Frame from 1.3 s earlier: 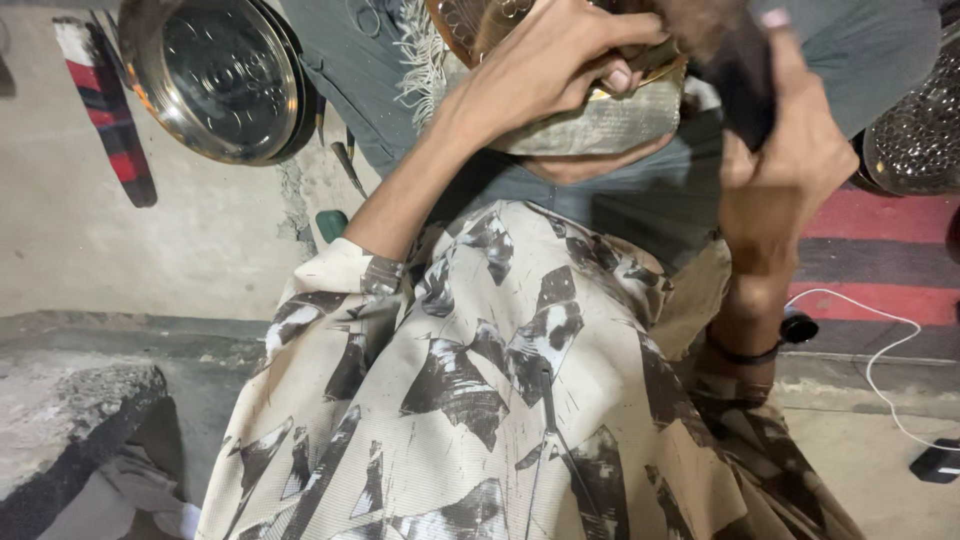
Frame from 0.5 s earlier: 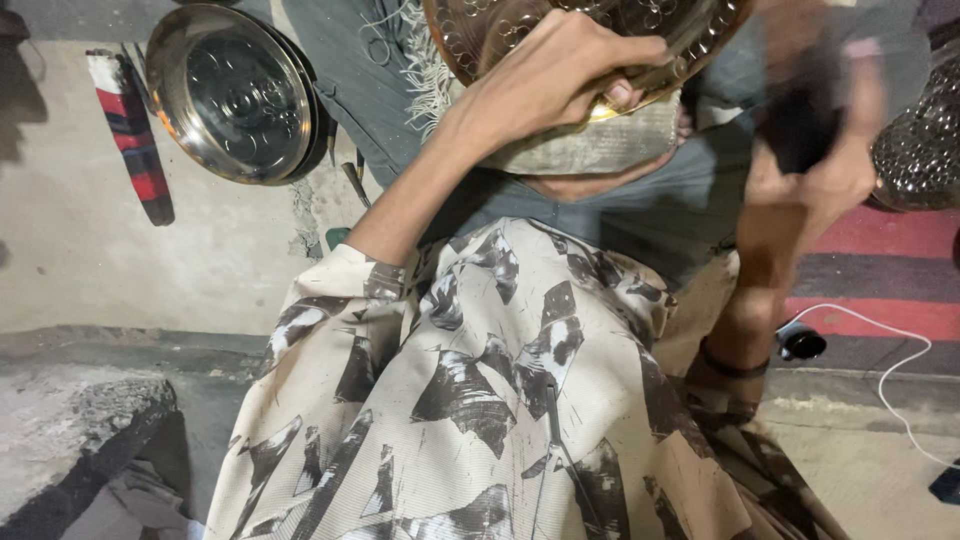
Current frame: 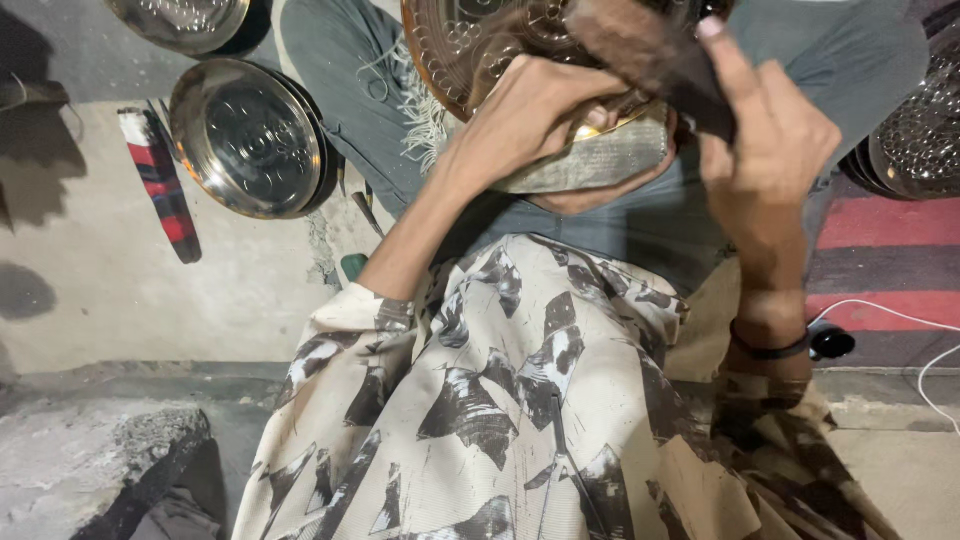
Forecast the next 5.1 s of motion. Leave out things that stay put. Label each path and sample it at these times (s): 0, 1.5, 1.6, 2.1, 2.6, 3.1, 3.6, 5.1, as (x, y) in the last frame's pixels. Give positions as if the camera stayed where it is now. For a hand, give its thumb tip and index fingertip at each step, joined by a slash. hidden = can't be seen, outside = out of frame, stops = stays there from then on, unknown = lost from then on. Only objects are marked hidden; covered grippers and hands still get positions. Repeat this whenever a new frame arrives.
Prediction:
dark wooden mallet stick: (653, 60) (663, 27) (752, 40) (749, 92) (765, 97) (722, 93) (654, 50) (760, 88)
small metal punch: hidden (607, 63) (614, 67) (622, 87) (624, 81) (627, 102) hidden (605, 81)
embossed brass plate: (525, 30) (545, 34) (562, 39) (563, 55) (570, 55) (561, 56) (535, 51) (568, 46)
left hand: (577, 111)/(623, 76) (566, 102)/(592, 64) (565, 102)/(599, 62) (570, 112)/(617, 84) (575, 112)/(618, 86) (579, 117)/(623, 103) (552, 111)/(589, 71) (565, 107)/(603, 71)
right hand: (712, 123)/(721, 40) (720, 85)/outside (721, 76)/outside (709, 159)/(731, 67) (718, 144)/(799, 68) (699, 130)/(809, 74) (688, 109)/(685, 21) (692, 141)/(764, 70)

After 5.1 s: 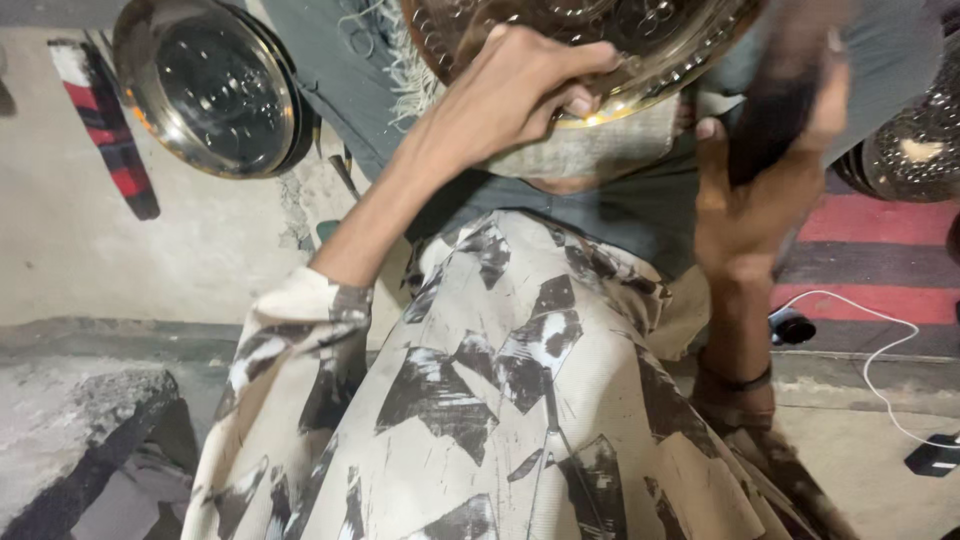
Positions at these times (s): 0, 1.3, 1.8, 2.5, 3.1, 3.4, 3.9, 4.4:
dark wooden mallet stick: (783, 87) (654, 83) (592, 30) (843, 39) (866, 60) (895, 67) (818, 95) (727, 113)
small metal punch: (618, 63) hidden hidden (526, 43) (614, 45) (618, 44) hidden hidden
embossed brass plate: (582, 18) (558, 27) outside (598, 5) (575, 35) (571, 31) (572, 46) (566, 47)
left hand: (571, 87)/(617, 52) (559, 82)/(602, 50) (529, 85)/(540, 46) (534, 61)/(542, 7) (588, 84)/(605, 35) (587, 80)/(607, 32) (571, 78)/(625, 47) (571, 97)/(631, 75)
right hand: (702, 137)/(791, 68) (697, 138)/(720, 68) (708, 83)/(661, 4) (738, 68)/(885, 12) (791, 79)/(930, 20) (775, 93)/(884, 4) (733, 111)/(792, 54) (696, 144)/(791, 92)

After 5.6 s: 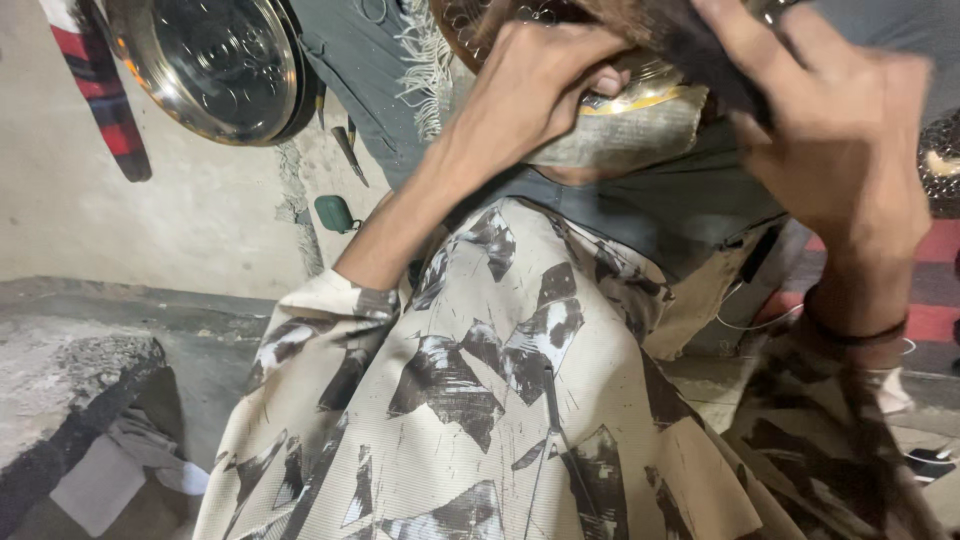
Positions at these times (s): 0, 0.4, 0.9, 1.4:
dark wooden mallet stick: (690, 45) outside (814, 16) (837, 98)
embossed brass plate: (578, 15) outside outside (623, 24)
left hand: (588, 66)/(633, 29) (585, 62)/(594, 14) (580, 63)/(593, 10) (575, 69)/(583, 11)
right hand: (748, 107)/outside (753, 57)/outside (786, 67)/outside (749, 144)/(871, 82)

